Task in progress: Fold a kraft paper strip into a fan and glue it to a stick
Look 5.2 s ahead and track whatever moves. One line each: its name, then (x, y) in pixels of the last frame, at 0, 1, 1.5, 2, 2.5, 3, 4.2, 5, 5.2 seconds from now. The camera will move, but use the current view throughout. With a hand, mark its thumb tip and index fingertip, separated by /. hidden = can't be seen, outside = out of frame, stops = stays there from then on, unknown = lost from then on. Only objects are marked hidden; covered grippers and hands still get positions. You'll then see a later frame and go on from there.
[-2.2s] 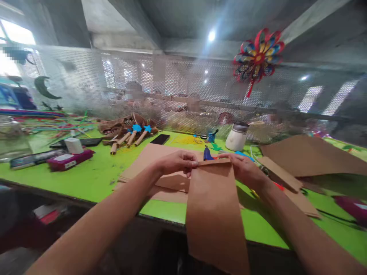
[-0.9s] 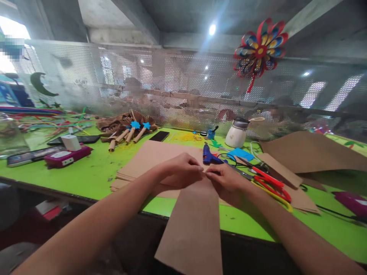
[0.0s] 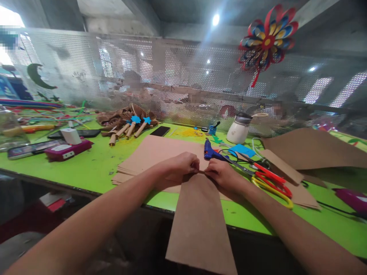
kraft paper strip: (200, 220) (200, 220) (202, 220) (215, 208) (230, 205) (228, 199) (222, 216) (218, 216) (222, 217)
left hand: (195, 171)/(197, 173) (189, 176)/(190, 176) (189, 166)/(192, 167) (206, 162)/(195, 170) (209, 164)/(208, 173) (211, 164)/(211, 168) (212, 171)/(208, 178) (208, 169)/(202, 175) (208, 169)/(202, 175)
right hand: (206, 172)/(205, 177) (213, 177)/(212, 179) (212, 177)/(213, 180) (213, 167)/(211, 172) (214, 161)/(210, 163) (214, 159)/(212, 154) (211, 164)/(215, 171) (213, 165)/(217, 173) (213, 166)/(217, 173)

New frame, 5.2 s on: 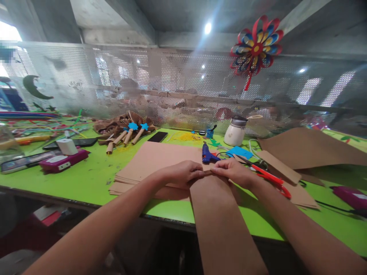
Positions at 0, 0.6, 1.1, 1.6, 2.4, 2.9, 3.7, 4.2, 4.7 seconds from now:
kraft paper strip: (222, 223) (223, 223) (215, 224) (200, 223) (194, 215) (203, 214) (198, 225) (199, 226) (202, 226)
left hand: (206, 174)/(201, 180) (204, 173)/(197, 181) (203, 176)/(197, 181) (202, 173)/(197, 179) (197, 169)/(195, 172) (204, 175)/(206, 173) (204, 175)/(201, 178) (199, 178)/(200, 180) (199, 178)/(199, 180)
right hand: (211, 170)/(216, 177) (214, 168)/(219, 175) (210, 174)/(214, 179) (209, 174)/(214, 181) (213, 172)/(209, 178) (213, 180)/(206, 172) (203, 178)/(202, 181) stops

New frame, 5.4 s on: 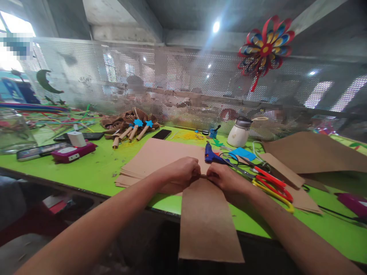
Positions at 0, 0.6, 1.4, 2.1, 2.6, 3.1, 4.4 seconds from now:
kraft paper strip: (208, 218) (201, 220) (209, 218) (204, 223) (200, 221) (204, 212) (212, 210)
left hand: (192, 177)/(198, 180) (203, 175)/(201, 177) (197, 174)/(197, 176) (195, 177)/(193, 179) (193, 177)/(192, 180) (207, 162)/(197, 171) (207, 167)/(205, 174)
right hand: (210, 177)/(210, 180) (204, 177)/(206, 177) (212, 179)/(211, 181) (214, 184)/(215, 184) (212, 180)/(212, 182) (211, 174)/(205, 171) (213, 168)/(213, 172)

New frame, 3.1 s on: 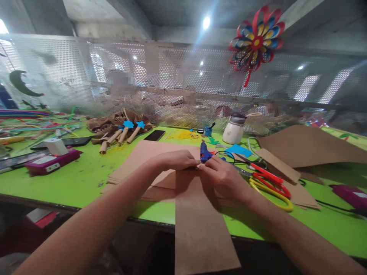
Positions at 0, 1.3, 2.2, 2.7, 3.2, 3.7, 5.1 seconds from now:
kraft paper strip: (201, 220) (209, 217) (212, 217) (210, 216) (209, 215) (226, 220) (204, 221)
left hand: (202, 164)/(191, 175) (202, 170)/(200, 178) (202, 173)/(201, 177) (202, 169)/(193, 175) (201, 166)/(196, 173) (206, 179)/(208, 183) (196, 178)/(195, 177)
right hand: (207, 177)/(200, 174) (209, 171)/(209, 174) (207, 174)/(205, 178) (212, 166)/(217, 175) (218, 160)/(215, 169) (220, 184)/(209, 177) (202, 179)/(200, 181)

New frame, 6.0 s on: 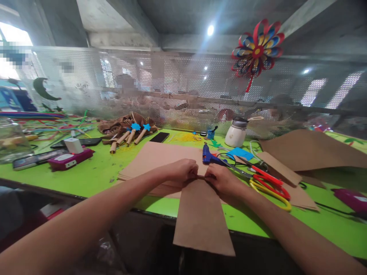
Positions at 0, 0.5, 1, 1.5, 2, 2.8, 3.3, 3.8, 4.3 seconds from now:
kraft paper strip: (202, 215) (204, 215) (205, 214) (200, 218) (196, 211) (200, 221) (206, 212) (205, 208) (211, 204)
left hand: (191, 178)/(194, 178) (189, 180)/(193, 178) (187, 180)/(191, 180) (188, 177)/(194, 177) (197, 168)/(188, 178) (200, 177)/(199, 181) (201, 173)/(202, 175) (201, 173)/(197, 177) (198, 170)/(192, 176)
right hand: (207, 178)/(208, 181) (212, 178)/(212, 181) (210, 181)/(212, 182) (210, 180)/(213, 183) (207, 183)/(207, 182) (203, 171)/(202, 180) (204, 170)/(203, 177) (207, 168)/(204, 171) (212, 162)/(213, 170)

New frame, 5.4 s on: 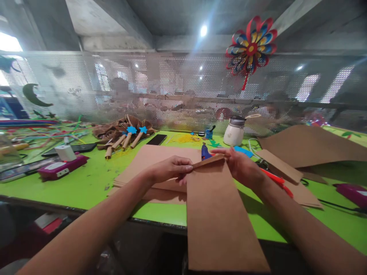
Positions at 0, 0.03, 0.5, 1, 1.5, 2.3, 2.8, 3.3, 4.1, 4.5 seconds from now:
kraft paper strip: (219, 214) (221, 215) (184, 218) (189, 206) (202, 220) (202, 213) (201, 219) stops
left hand: (194, 169)/(191, 177) (194, 169)/(191, 177) (205, 190)/(208, 198) (192, 160)/(193, 164) (198, 176)/(198, 180) (196, 174)/(196, 178) (195, 179)/(195, 178) (193, 179)/(194, 182) (187, 184)/(194, 183) (188, 184)/(194, 183)
right hand: (224, 152)/(210, 153) (225, 150)/(211, 151) (211, 190)/(205, 187) (208, 170)/(204, 175) (202, 178)/(200, 182) (203, 172)/(202, 176) (202, 178)/(202, 180) (205, 180)/(207, 184) (211, 183)/(209, 185) (208, 184)/(209, 188)

